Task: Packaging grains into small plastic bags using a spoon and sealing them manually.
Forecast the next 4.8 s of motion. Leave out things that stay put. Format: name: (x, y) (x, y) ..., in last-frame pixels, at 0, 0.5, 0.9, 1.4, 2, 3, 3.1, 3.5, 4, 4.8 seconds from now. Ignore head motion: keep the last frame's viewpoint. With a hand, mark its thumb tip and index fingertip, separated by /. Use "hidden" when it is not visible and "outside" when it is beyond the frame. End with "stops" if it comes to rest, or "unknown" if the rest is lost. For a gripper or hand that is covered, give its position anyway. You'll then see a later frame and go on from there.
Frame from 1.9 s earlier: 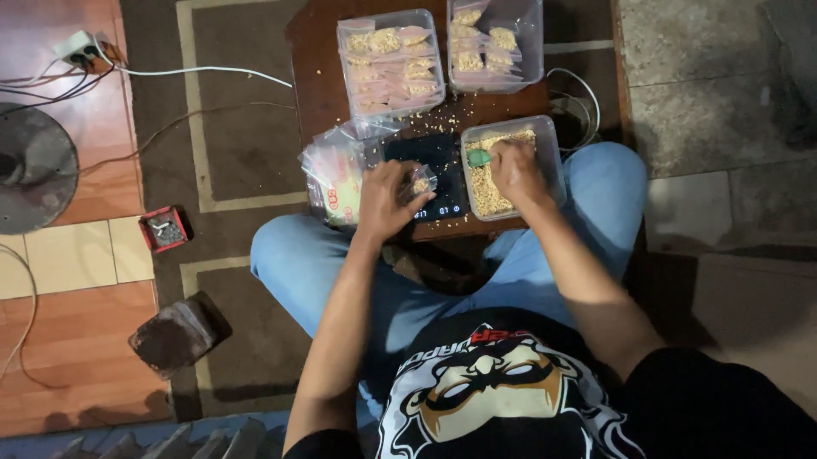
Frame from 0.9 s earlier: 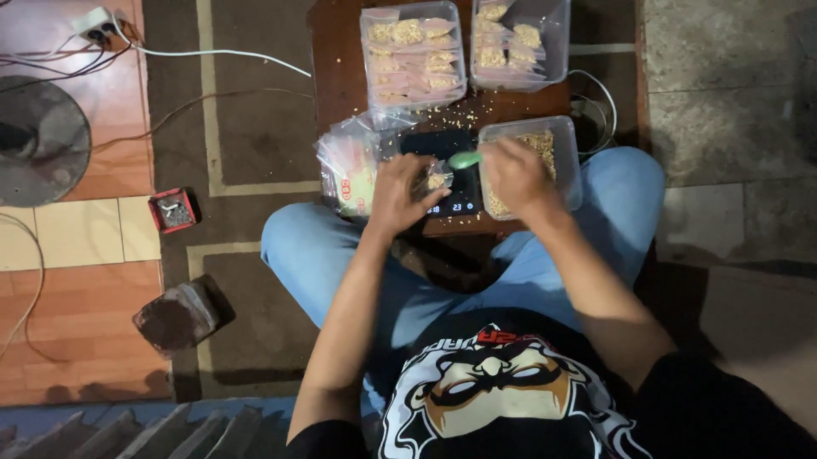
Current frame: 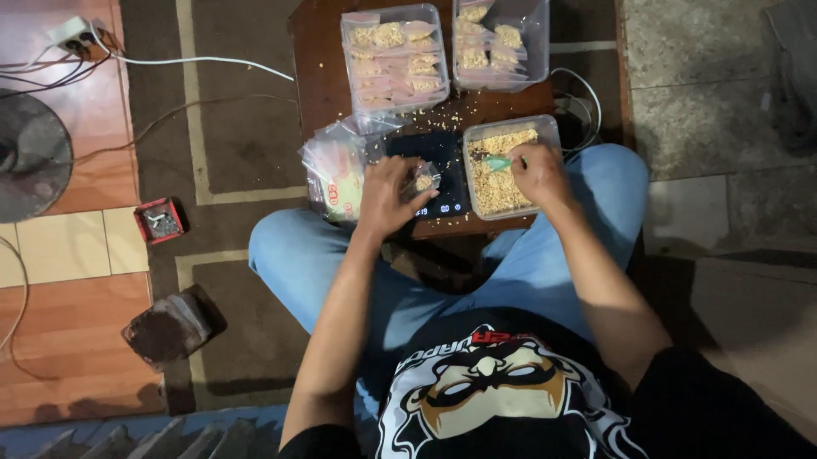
green plastic spoon: (500, 162) (480, 154) (458, 154) (491, 163) (472, 161) (502, 163) (504, 160) (446, 169) (508, 149) (482, 157)
right hand: (516, 158)/(508, 158) (500, 153)/(491, 149) (479, 149)/(471, 148) (505, 160)/(502, 161) (490, 159)/(481, 157) (516, 160)/(511, 158) (520, 159)/(513, 154) (465, 163)/(455, 161) (522, 147)/(518, 147) (500, 158)/(493, 153)

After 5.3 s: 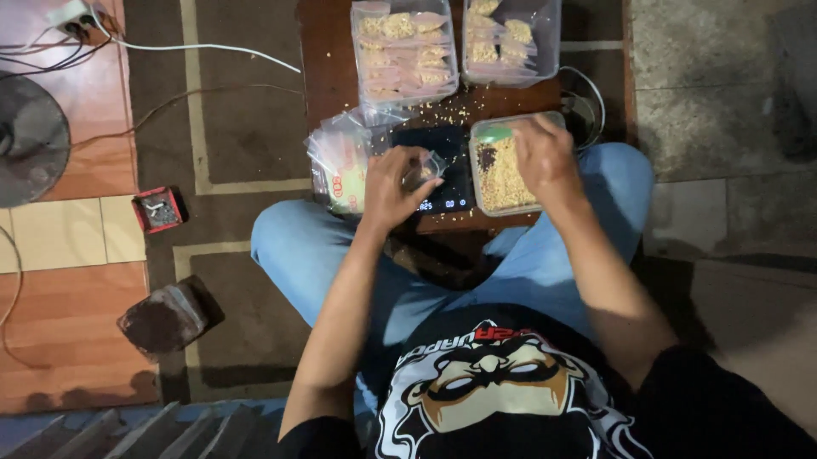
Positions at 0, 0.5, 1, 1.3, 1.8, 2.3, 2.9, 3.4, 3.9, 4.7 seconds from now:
green plastic spoon: (499, 131) (503, 163) (467, 156) (471, 146) (499, 170) (480, 157) (497, 137) (507, 138) (511, 138) (499, 170)
small clear zip bag: (426, 168) (428, 168) (429, 171) (428, 170) (430, 169) (429, 172) (442, 166) (443, 162) (447, 162) (438, 164)
left hand: (442, 183)/(426, 158) (442, 184)/(427, 158) (441, 186)/(428, 164) (442, 184)/(427, 161) (444, 185)/(430, 161) (444, 188)/(430, 166) (451, 183)/(436, 160) (462, 176)/(443, 135) (461, 184)/(449, 139) (455, 176)/(441, 144)
right hand: (517, 136)/(507, 133) (518, 161)/(513, 159) (486, 149)/(474, 148) (492, 144)/(480, 138) (512, 165)/(506, 163) (502, 156)/(493, 153) (511, 136)/(501, 134) (528, 135)/(517, 133) (532, 135)/(522, 134) (512, 163)/(507, 164)

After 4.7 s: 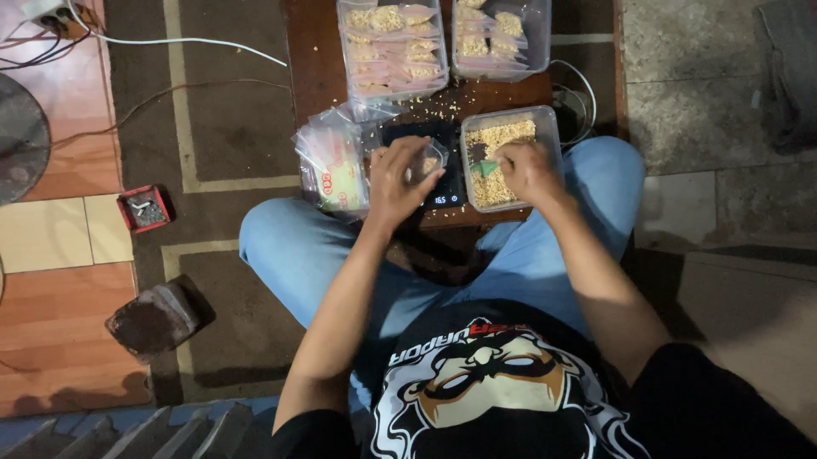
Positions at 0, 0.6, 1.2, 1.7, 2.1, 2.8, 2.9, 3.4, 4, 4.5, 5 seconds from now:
green plastic spoon: (489, 166) (452, 159) (485, 165) (497, 151) (470, 152) (480, 162) (484, 162) (499, 150) (454, 138) (496, 135) (500, 140)
left hand: (445, 173)/(430, 142) (451, 183)/(443, 150) (448, 176)/(435, 143) (448, 181)/(439, 147) (450, 182)/(440, 147) (441, 164)/(419, 129) (438, 160)/(415, 127) (440, 165)/(422, 134) (442, 171)/(431, 134) (440, 164)/(418, 125) (449, 178)/(432, 133)
right hand: (502, 159)/(497, 161) (474, 152)/(462, 146) (502, 158)/(496, 158) (518, 145)/(511, 143) (495, 144)/(485, 143) (496, 150)/(492, 151) (502, 153)/(498, 153) (522, 144)/(514, 141) (487, 131)/(473, 119) (528, 130)/(521, 122) (531, 133)/(523, 128)

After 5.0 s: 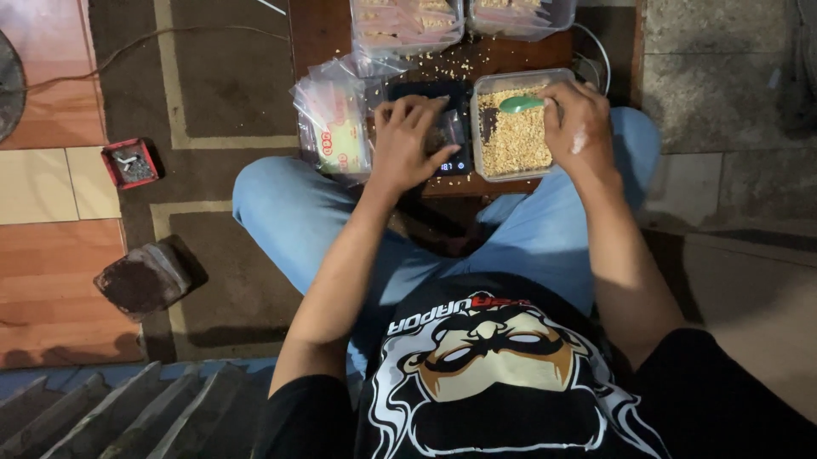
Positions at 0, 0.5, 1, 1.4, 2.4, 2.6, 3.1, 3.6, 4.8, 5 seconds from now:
green plastic spoon: (525, 103) (503, 118) (501, 109) stops
small clear zip bag: (444, 131) (424, 121) (429, 123) (425, 124) (440, 196) (454, 159) outside outside hidden hidden
left hand: (459, 148)/(444, 97) (442, 127)/(423, 103) (433, 123)/(424, 118) (422, 121)/(418, 126) (362, 100)/(390, 110) (361, 98)/(389, 109) (361, 102)/(377, 116) (367, 102)/(378, 119) (303, 112)/(333, 113) (278, 121)/(308, 108)
right hand: (550, 103)/(542, 97) (481, 118)/(480, 101) (439, 114)/(440, 112) (435, 113)/(438, 113) (450, 188)/(452, 195) (474, 148)/(468, 151) outside outside outside (388, 40)/(391, 41)

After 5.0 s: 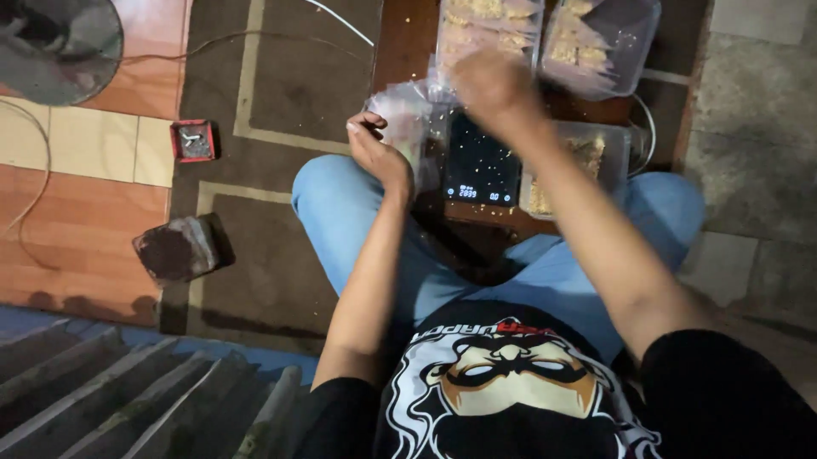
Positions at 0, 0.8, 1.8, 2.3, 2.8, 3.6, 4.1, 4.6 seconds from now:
small clear zip bag: hidden (423, 96) (449, 117) (454, 122) (467, 130) (475, 138) stops
left hand: (354, 127)/(382, 121) (404, 111)/(394, 100) (443, 116)/(442, 127) (456, 130)/(455, 141) (500, 174)/(474, 97) (489, 153)/(481, 115) (483, 156)/(483, 115) (493, 151)/(491, 113)
right hand: (467, 77)/(468, 78) (437, 91)/(437, 90) (459, 103)/(476, 61) (463, 142)/(464, 133) (484, 136)/(485, 130) (490, 138)/(476, 137) (471, 148)/(471, 142) (477, 138)/(474, 161)

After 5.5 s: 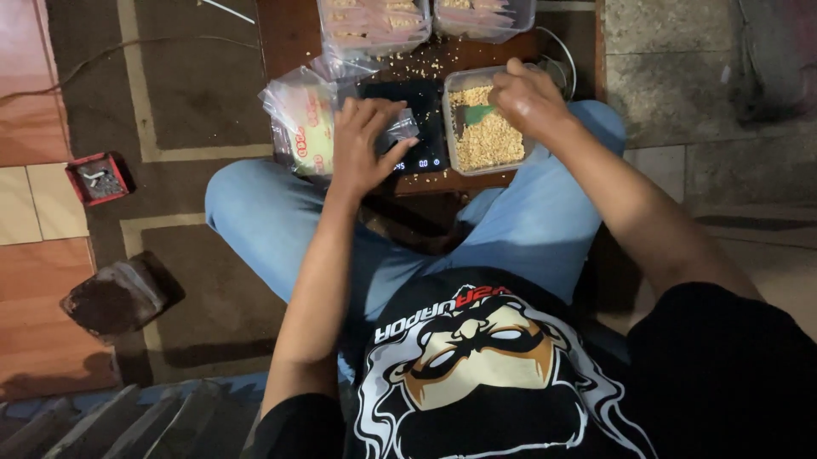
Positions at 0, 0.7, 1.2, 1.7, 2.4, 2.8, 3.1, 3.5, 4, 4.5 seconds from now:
green plastic spoon: (480, 112) (477, 124) (477, 110) (415, 123) (476, 130) (488, 122) (487, 118) (426, 115) (472, 109) (476, 126)
left hand: (415, 140)/(404, 103) (421, 143)/(408, 108) (425, 149)/(411, 111) (422, 145)/(406, 110) (415, 130)/(392, 90) (416, 133)/(396, 92) (417, 137)/(400, 96) (422, 144)/(409, 103) (415, 137)/(397, 97) (417, 141)/(401, 102)
right hand: (501, 103)/(501, 107) (487, 113)/(485, 121) (491, 103)/(488, 103) (433, 111)/(432, 113) (491, 118)/(485, 118) (502, 114)/(497, 115) (500, 107)/(498, 108) (450, 105)/(443, 107) (490, 97)/(490, 97) (495, 115)/(491, 114)

